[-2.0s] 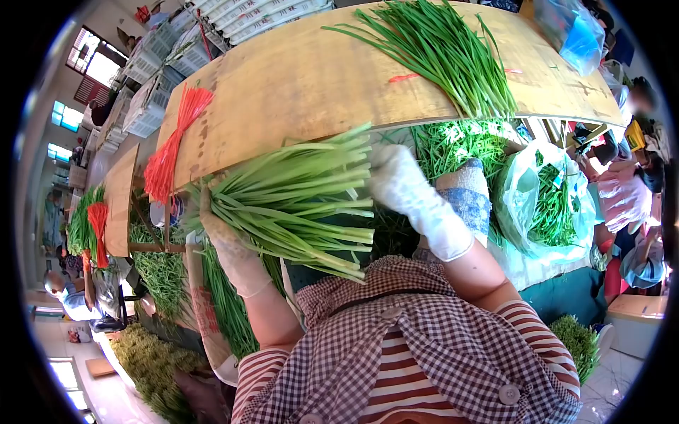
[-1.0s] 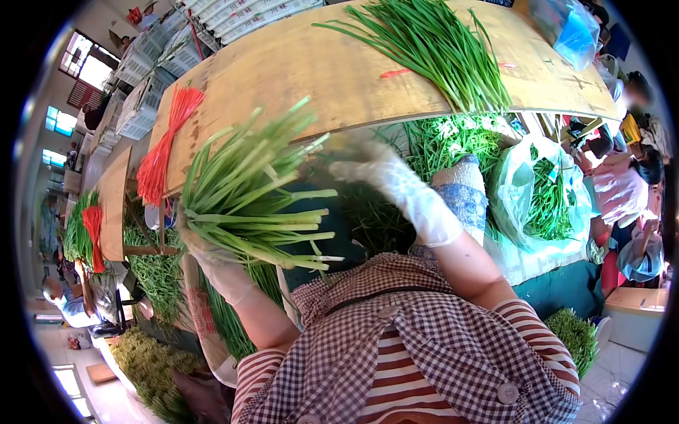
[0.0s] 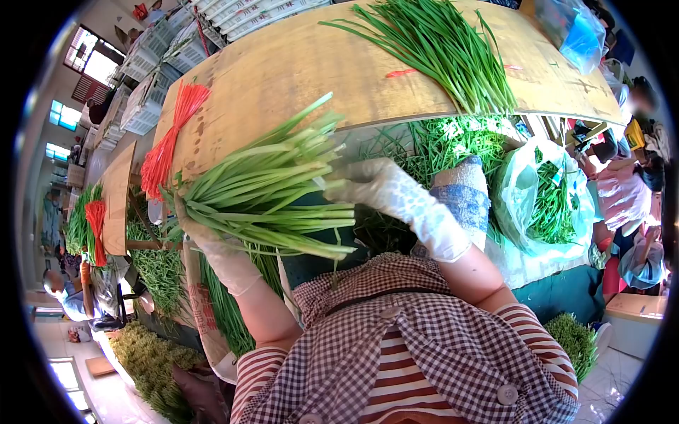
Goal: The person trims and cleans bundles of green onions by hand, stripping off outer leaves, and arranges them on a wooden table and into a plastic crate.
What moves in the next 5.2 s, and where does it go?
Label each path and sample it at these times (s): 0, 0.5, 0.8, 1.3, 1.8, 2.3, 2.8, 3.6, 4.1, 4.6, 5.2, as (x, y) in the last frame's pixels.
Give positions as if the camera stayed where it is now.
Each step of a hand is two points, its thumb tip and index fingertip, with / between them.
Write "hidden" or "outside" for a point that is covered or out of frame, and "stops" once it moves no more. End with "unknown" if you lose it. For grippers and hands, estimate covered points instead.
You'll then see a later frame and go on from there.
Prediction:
large bunch of green onions: (260, 193) (271, 192) (277, 193) (257, 193) (267, 187) (260, 175) (274, 166) (267, 161) (254, 152) (254, 154) (245, 158)
left hand: (180, 193)/(194, 170) (190, 185)/(199, 183) (192, 185)/(201, 184) (172, 196)/(183, 194) (186, 185)/(196, 183) (181, 190)/(190, 171) (199, 176)/(210, 160) (191, 177)/(200, 163) (178, 178)/(189, 162) (183, 179)/(193, 164) (171, 187)/(183, 170)
right hand: (331, 195)/(331, 183) (332, 192)/(329, 174) (328, 190)/(322, 178) (432, 160)/(430, 153) (343, 198)/(344, 189) (378, 186)/(375, 168) (358, 189)/(353, 175) (421, 147)/(410, 138) (395, 168)/(382, 175) (330, 182)/(325, 162) (355, 166)/(354, 154)

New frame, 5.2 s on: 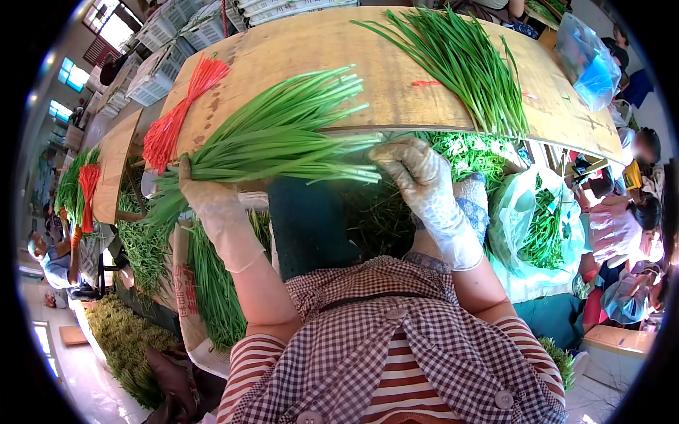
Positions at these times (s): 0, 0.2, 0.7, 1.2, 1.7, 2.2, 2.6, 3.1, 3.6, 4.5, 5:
large bunch of green onions: (263, 140) (264, 138) (264, 143) (270, 134) (272, 132) (277, 142) (256, 142) (263, 146) (264, 144) (245, 153) (260, 150)
left hand: (181, 157)/(196, 141) (178, 157)/(193, 141) (178, 157)/(192, 140) (184, 159)/(197, 143) (189, 157)/(202, 140) (187, 148)/(203, 131) (169, 165)/(177, 151) (175, 159)/(189, 141) (173, 163)/(184, 145) (164, 176)/(171, 164) (175, 171)/(183, 157)
right hand: (381, 164)/(382, 152) (365, 177)/(367, 156) (382, 198)/(388, 187) (377, 174)/(372, 162) (378, 145)/(394, 119) (358, 179)/(363, 161) (453, 150)/(459, 135) (380, 171)/(368, 161) (374, 178)/(362, 171) (437, 153)/(438, 145) (359, 202)/(364, 182)

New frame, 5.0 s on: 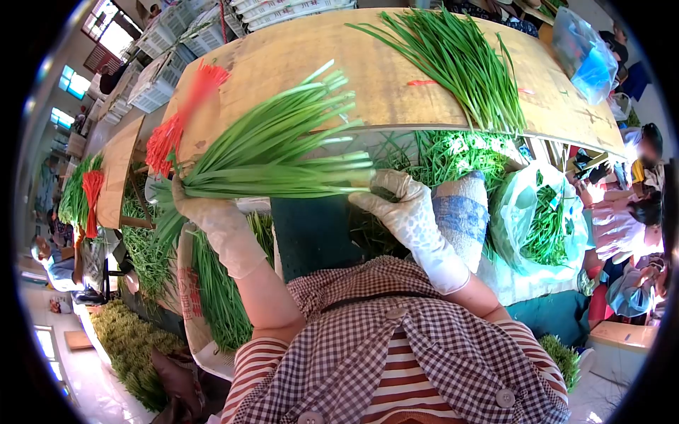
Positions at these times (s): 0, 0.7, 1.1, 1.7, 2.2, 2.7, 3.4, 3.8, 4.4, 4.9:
large bunch of green onions: (259, 153) (273, 165) (267, 166) (277, 172) (284, 173) (281, 178) (280, 198) (274, 199) (251, 202) (263, 198)
left hand: (177, 175)/(184, 160) (178, 179)/(185, 174) (183, 179)/(190, 161) (188, 173)/(199, 168) (196, 171)/(205, 167) (188, 178)/(197, 185) (182, 192)/(192, 197) (180, 199)/(188, 201) (163, 217)/(171, 215) (176, 211)/(182, 211)
right hand: (355, 200)/(360, 181) (338, 216)/(341, 202) (415, 147)/(409, 143) (388, 187)/(385, 163) (367, 209)/(360, 199) (406, 178)/(399, 170) (373, 206)/(358, 192) (364, 216)/(360, 202) (435, 181)/(434, 177) (357, 222)/(352, 207)

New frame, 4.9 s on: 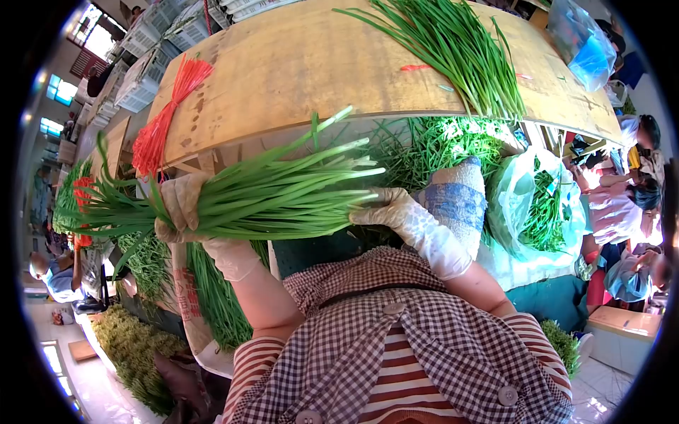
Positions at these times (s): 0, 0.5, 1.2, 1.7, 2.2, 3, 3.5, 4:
large bunch of green onions: (250, 199) (252, 196) (261, 196) (253, 191) (253, 196) (274, 198) (260, 202) (265, 203)
left hand: (160, 221)/(167, 219) (172, 215)/(177, 214) (161, 203)/(173, 205) (153, 207)/(162, 210) (154, 208)/(162, 208) (170, 188)/(184, 194) (157, 204)/(166, 202) (167, 202)/(177, 206)
right hand: (352, 217)/(346, 201) (346, 206)/(346, 192) (385, 214)/(369, 203) (360, 203)/(358, 186) (377, 196)/(372, 189) (355, 198)/(355, 186) (414, 190)/(413, 184) (368, 148)/(362, 146)

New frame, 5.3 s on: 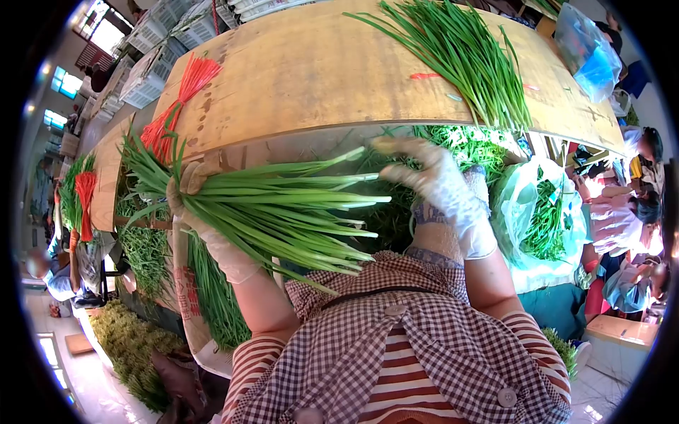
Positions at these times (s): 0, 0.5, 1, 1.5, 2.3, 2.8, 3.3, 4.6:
large bunch of green onions: (265, 208) (251, 208) (250, 201) (239, 209) (248, 207) (258, 201) (250, 197) (250, 199)
left hand: (170, 184)/(178, 189) (173, 185)/(188, 192) (169, 188)/(180, 199) (144, 204)/(157, 211) (149, 189)/(163, 199) (151, 192)/(167, 200) (160, 171)/(173, 169) (166, 169)/(175, 169)
right hand: (395, 167)/(391, 152) (349, 192)/(345, 178) (358, 186)/(359, 177) (408, 154)/(404, 143) (433, 163)/(428, 155) (364, 205)/(361, 196) (409, 182)/(404, 157) (377, 181)/(372, 172)

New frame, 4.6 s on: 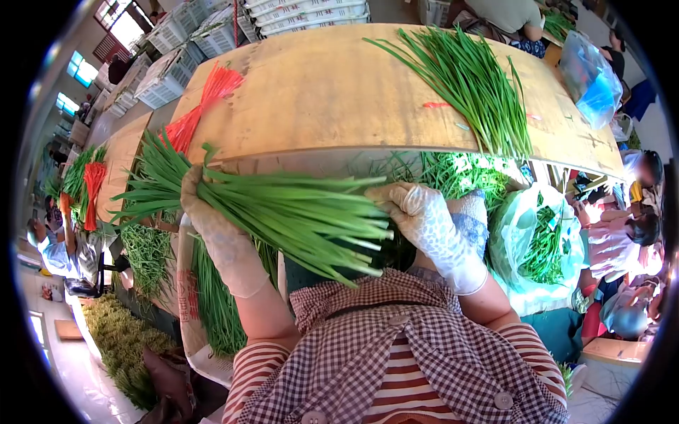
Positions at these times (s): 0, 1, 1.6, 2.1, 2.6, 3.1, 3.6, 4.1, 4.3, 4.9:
large bunch of green onions: (269, 208) (324, 87) stops
left hand: (194, 170)/(202, 170) (259, 160)/(267, 158) (280, 162)/(287, 167) (285, 163)/(290, 167) (284, 159)/(293, 164) (286, 165)/(292, 169) (294, 153)/(301, 155) (296, 147)/(304, 150) stops
right hand: (389, 200)/(386, 192) (328, 175)/(334, 170) (297, 184)/(309, 186) (310, 158)/(308, 170) (303, 179)/(317, 173) (307, 177)/(309, 180) (319, 178)/(323, 181) (318, 155)/(328, 150) (315, 170)/(322, 176) (310, 163)/(320, 168)

